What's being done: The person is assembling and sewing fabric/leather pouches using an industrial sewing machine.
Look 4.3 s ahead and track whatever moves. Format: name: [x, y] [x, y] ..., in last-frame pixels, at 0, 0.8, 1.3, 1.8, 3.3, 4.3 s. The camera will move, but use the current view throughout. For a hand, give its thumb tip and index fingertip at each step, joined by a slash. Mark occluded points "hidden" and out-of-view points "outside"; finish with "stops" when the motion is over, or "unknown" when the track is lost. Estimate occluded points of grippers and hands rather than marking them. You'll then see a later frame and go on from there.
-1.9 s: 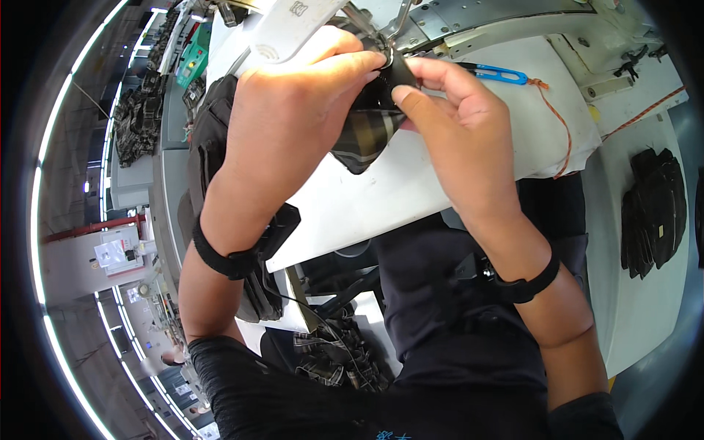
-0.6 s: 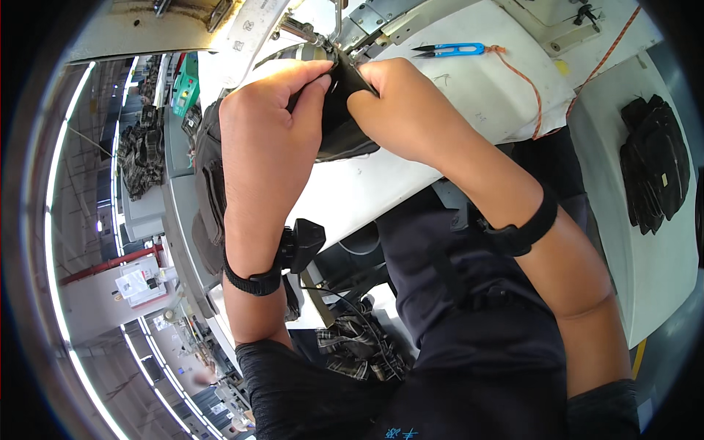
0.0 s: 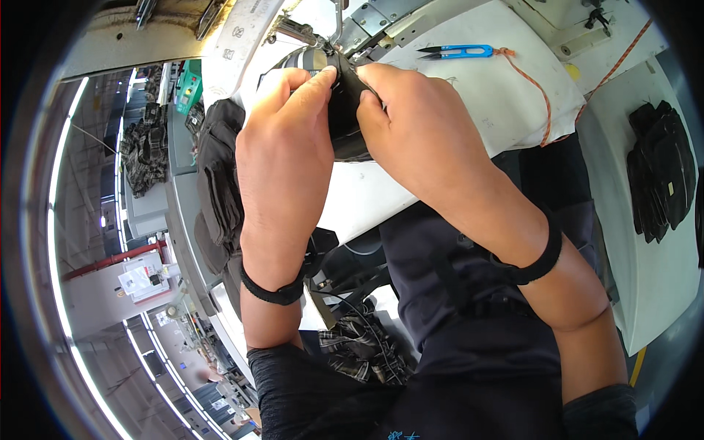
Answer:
plaid pouch with white label: [339, 108] [255, 127] [324, 101] [326, 114] [281, 101] [334, 122]
left hand: [324, 92]/[327, 75] [338, 80]/[338, 66] [324, 92]/[316, 71] [313, 92]/[315, 74] [334, 116]/[341, 79] [324, 86]/[331, 68]
right hand: [366, 96]/[376, 97] [367, 94]/[386, 110] [361, 94]/[354, 78] [373, 107]/[383, 109] [362, 99]/[351, 77] [352, 79]/[348, 81]

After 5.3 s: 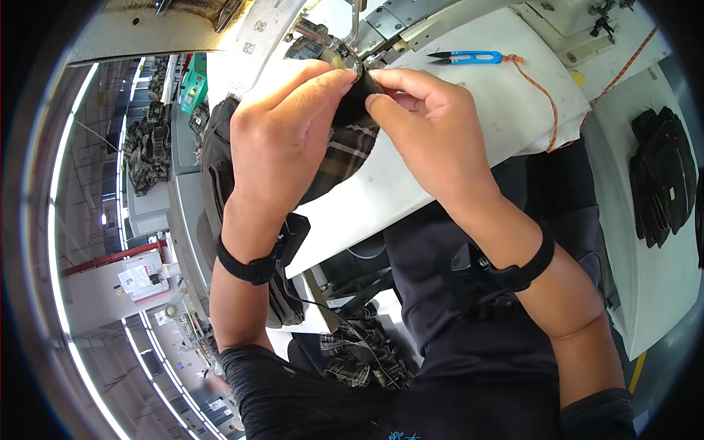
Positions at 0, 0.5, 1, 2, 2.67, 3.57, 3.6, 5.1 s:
plaid pouch with white label: [343, 137] [345, 130] [345, 144] [372, 155] [336, 150] [351, 147] [355, 147] [334, 133]
left hand: [337, 91]/[347, 75] [341, 81]/[345, 70] [323, 89]/[340, 69] [352, 102]/[343, 94] [322, 178]/[305, 149] [353, 189]/[365, 170] [349, 189]/[363, 169] [327, 190]/[342, 156]
right hand: [368, 102]/[365, 79] [361, 83]/[364, 75] [359, 89]/[380, 100] [372, 84]/[381, 117] [373, 75]/[375, 88] [399, 133]/[391, 120] [399, 132]/[386, 123] [396, 103]/[395, 108]

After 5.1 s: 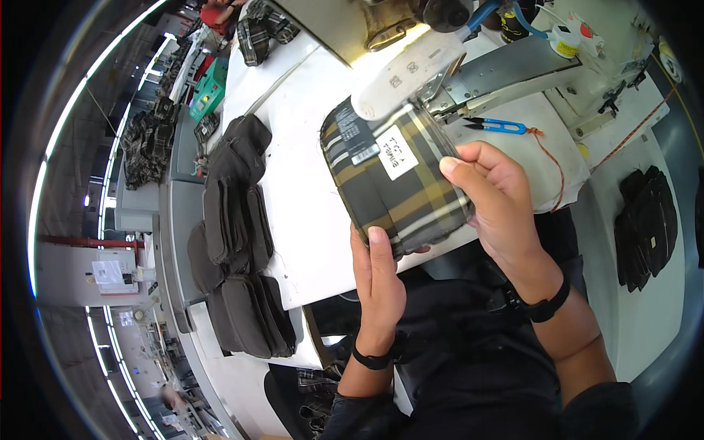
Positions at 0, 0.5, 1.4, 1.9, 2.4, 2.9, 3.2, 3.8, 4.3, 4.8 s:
plaid pouch with white label: [394, 176] [379, 147] [389, 129] [359, 178] [331, 214] [328, 210] [324, 239] [216, 6] hidden hidden
blue thread snips: [496, 125] [496, 125] [493, 111] [487, 142] [407, 183] [491, 155] [503, 161] [500, 162] [520, 127] [518, 130]
left hand: [368, 228]/[380, 197] [348, 187]/[364, 163] [367, 155]/[392, 165] [361, 214]/[372, 222] [347, 252]/[351, 247] [347, 248]/[353, 252] [326, 266]/[331, 289] [258, 139]/[237, 116] [253, 377]/[243, 376] [328, 403]/[322, 412]
right hand: [448, 160]/[443, 163] [428, 129]/[425, 135] [503, 114]/[491, 102] [481, 151]/[486, 150] [397, 198]/[403, 195] [475, 170]/[479, 159] [490, 170]/[493, 155] [488, 169]/[493, 155] [502, 135]/[503, 121] [502, 140]/[504, 124]

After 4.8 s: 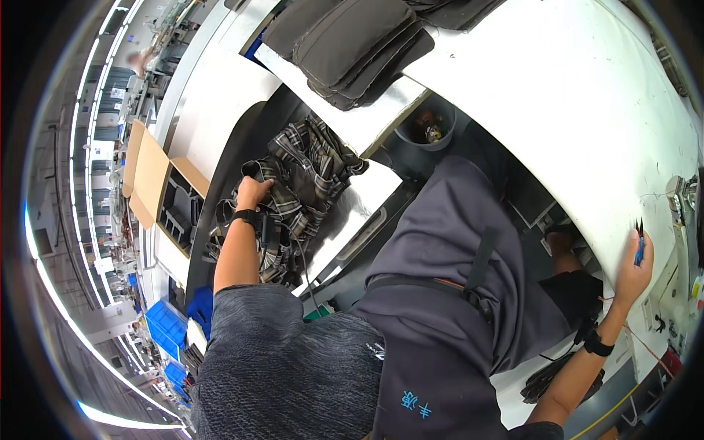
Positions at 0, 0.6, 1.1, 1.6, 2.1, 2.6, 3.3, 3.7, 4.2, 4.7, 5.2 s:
blue thread snips: [639, 245] [650, 232] [656, 242] stops
plaid zippered gusset loop: [260, 178] [230, 179] [244, 126] [547, 165] [566, 197] [620, 203] [598, 173] [598, 173] [598, 173] [604, 179] [601, 154]
plaid panel with black backing: hidden hidden hidden hidden hidden hidden [589, 394] [574, 390] [576, 403] [587, 317] [608, 186]
left hand: [271, 182]/[255, 184] [198, 160]/[208, 160] [177, 93]/[203, 83] [534, 43]/[580, 109] [563, 220]/[565, 217] [558, 151]/[570, 158] [498, 75]/[501, 67] [500, 77]/[504, 71] [503, 78]/[506, 69] [607, 121]/[618, 133] [601, 148]/[591, 151]
right hand: [635, 235]/[641, 231] [650, 231]/[660, 223] [652, 250]/[661, 235] [531, 236]/[524, 225] [554, 234]/[541, 234] [590, 275]/[600, 257] [579, 363]/[589, 358] [547, 386]/[567, 393] [569, 417]/[573, 415] [583, 346]/[580, 335] [615, 186]/[613, 186]

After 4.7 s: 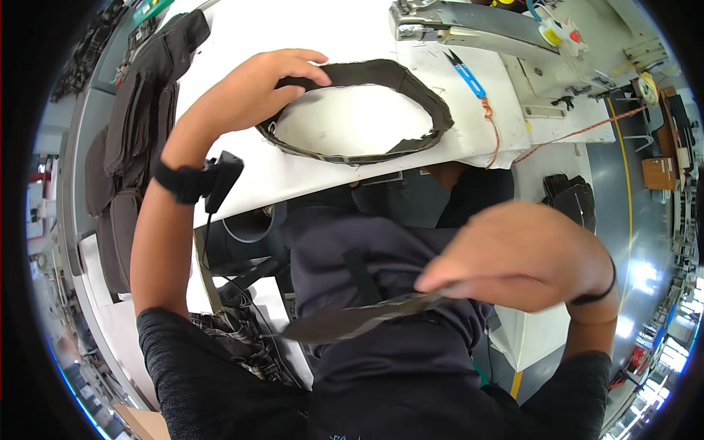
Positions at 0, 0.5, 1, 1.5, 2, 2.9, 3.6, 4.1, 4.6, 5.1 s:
plaid zippered gusset loop: [355, 112] [328, 103] [336, 103] [348, 102] [348, 111] [376, 106] [366, 121] [364, 118] [362, 103] [364, 124]
plaid panel with black backing: [368, 316] [315, 146] [323, 143] [335, 143] [340, 145] [355, 148] [362, 144] [359, 150] [357, 150] [363, 144]
left hand: [293, 82]/[314, 73] [303, 112]/[306, 122] [313, 106]/[310, 103] [328, 118]/[326, 103] [326, 121]/[327, 108] [311, 122]/[313, 113] [306, 143]/[318, 123] [304, 140]/[317, 123] [300, 129]/[305, 117] [306, 139]/[320, 117]
right hand: [453, 295]/[441, 286] [350, 115]/[356, 112] [358, 108]/[370, 106] [366, 108]/[376, 109] [367, 121]/[376, 116] [407, 121]/[413, 117] [411, 130]/[415, 123] [411, 125]/[413, 117] [397, 118]/[397, 116] [407, 127]/[409, 118]

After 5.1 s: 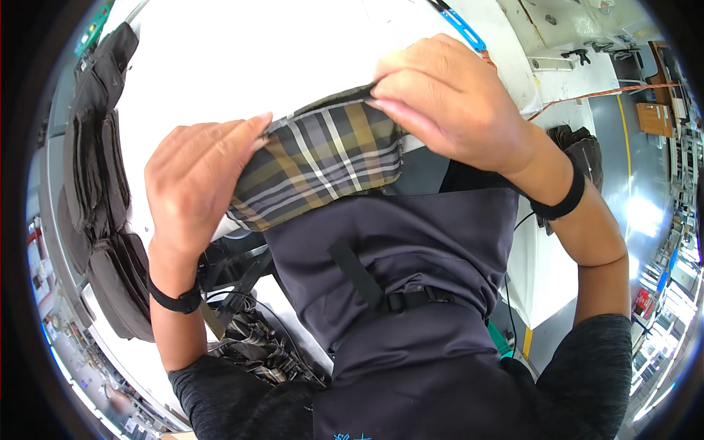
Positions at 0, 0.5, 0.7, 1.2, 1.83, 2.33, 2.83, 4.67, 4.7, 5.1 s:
plaid zippered gusset loop: [328, 103] [325, 110] [324, 113] [335, 96] [328, 83] [324, 81] [292, 99] [382, 62] [383, 64] [374, 68]
plaid panel with black backing: [319, 161] [320, 168] [319, 170] [314, 161] [313, 155] [309, 154] [302, 161] outside outside outside
left hand: [254, 144]/[263, 113] [253, 158]/[261, 125] [245, 171]/[260, 129] [251, 133]/[261, 111] [247, 130]/[257, 106] [248, 129]/[257, 106] [263, 119]/[267, 103] [330, 26]/outside [337, 21]/outside [348, 39]/[375, 10]
right hand: [386, 101]/[388, 91] [403, 127]/[400, 108] [399, 122]/[392, 112] [381, 109]/[394, 97] [374, 95]/[393, 90] [367, 91]/[386, 87] [309, 109]/[323, 101] outside [405, 17]/outside [394, 73]/[367, 32]

